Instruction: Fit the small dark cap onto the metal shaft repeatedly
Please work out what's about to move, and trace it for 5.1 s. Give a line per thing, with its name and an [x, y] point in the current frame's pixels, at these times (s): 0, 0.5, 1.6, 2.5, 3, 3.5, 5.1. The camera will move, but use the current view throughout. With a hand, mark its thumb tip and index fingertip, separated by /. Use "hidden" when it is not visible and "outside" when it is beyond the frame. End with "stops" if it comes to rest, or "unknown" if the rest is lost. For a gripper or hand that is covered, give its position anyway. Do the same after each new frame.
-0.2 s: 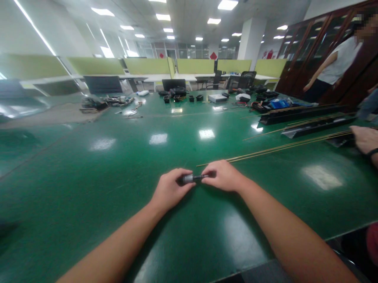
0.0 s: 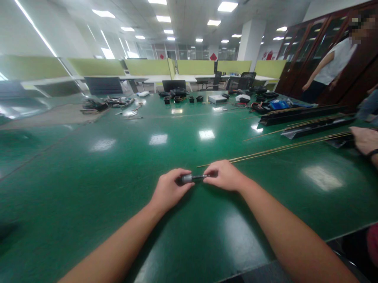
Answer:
small gray metal cylinder with dark shaft: [190, 178] [189, 179] [189, 179] [100, 186] [67, 211] outside outside
left hand: [192, 183]/[191, 174] [192, 184]/[191, 175] [192, 184]/[191, 174] [103, 191]/[102, 186] unknown

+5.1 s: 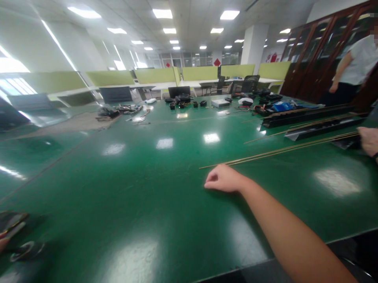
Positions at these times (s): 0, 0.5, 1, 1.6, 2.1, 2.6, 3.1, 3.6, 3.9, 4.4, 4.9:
small gray metal cylinder with dark shaft: [27, 252] [79, 213] [108, 192] [201, 180] [201, 181] [201, 181] [203, 177] [200, 178] [200, 178] [199, 178] [196, 171]

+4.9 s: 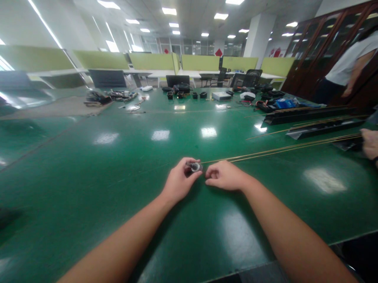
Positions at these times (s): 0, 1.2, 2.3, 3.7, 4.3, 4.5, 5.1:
small gray metal cylinder with dark shaft: [195, 167] [199, 169] stops
left hand: [201, 172]/[198, 163] [201, 175]/[200, 167] stops
right hand: [208, 184]/[207, 180] [214, 172]/[208, 167] [210, 177]/[206, 172] [208, 177]/[208, 176] [210, 176]/[210, 175] stops

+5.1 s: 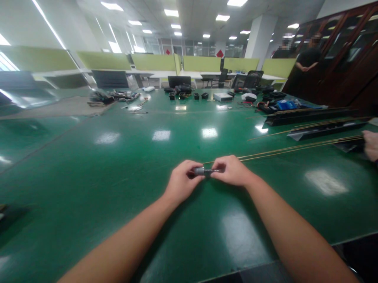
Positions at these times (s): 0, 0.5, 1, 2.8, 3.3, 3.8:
right hand: [213, 175]/[213, 174] [214, 175]/[214, 173] [215, 174]/[215, 172] [218, 183]/[220, 179] [220, 183]/[222, 179] [213, 185]/[215, 182]

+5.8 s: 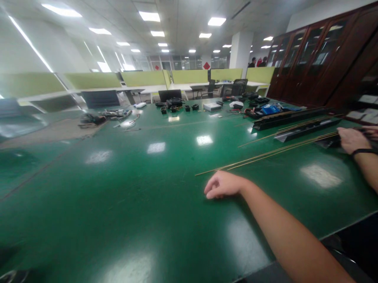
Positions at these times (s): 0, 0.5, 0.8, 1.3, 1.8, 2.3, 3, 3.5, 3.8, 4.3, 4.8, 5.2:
small gray metal cylinder with dark shaft: [9, 276] [123, 220] [159, 202] [199, 183] [202, 189] [199, 189] [201, 184] [200, 182] stops
right hand: [207, 200]/[205, 196] [207, 201]/[205, 196] [207, 201]/[205, 195] [208, 194]/[213, 188] [207, 200]/[208, 192] [207, 199]/[207, 191] [210, 195]/[207, 189] [208, 195]/[206, 191] [209, 184]/[205, 180] [208, 185]/[202, 178] [207, 186]/[202, 182] [207, 185]/[203, 183]

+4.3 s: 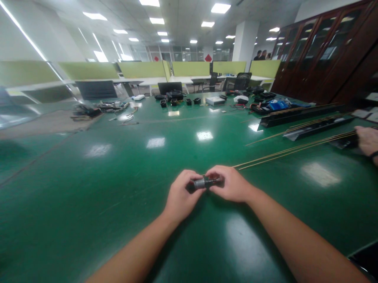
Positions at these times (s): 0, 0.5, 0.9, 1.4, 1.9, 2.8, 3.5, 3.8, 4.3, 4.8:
right hand: [214, 188]/[207, 180] [212, 189]/[207, 184] [212, 188]/[208, 186] [212, 189]/[209, 187] [212, 188]/[210, 187] [213, 186]/[212, 184] [215, 184]/[214, 182] [216, 183]/[215, 181] stops

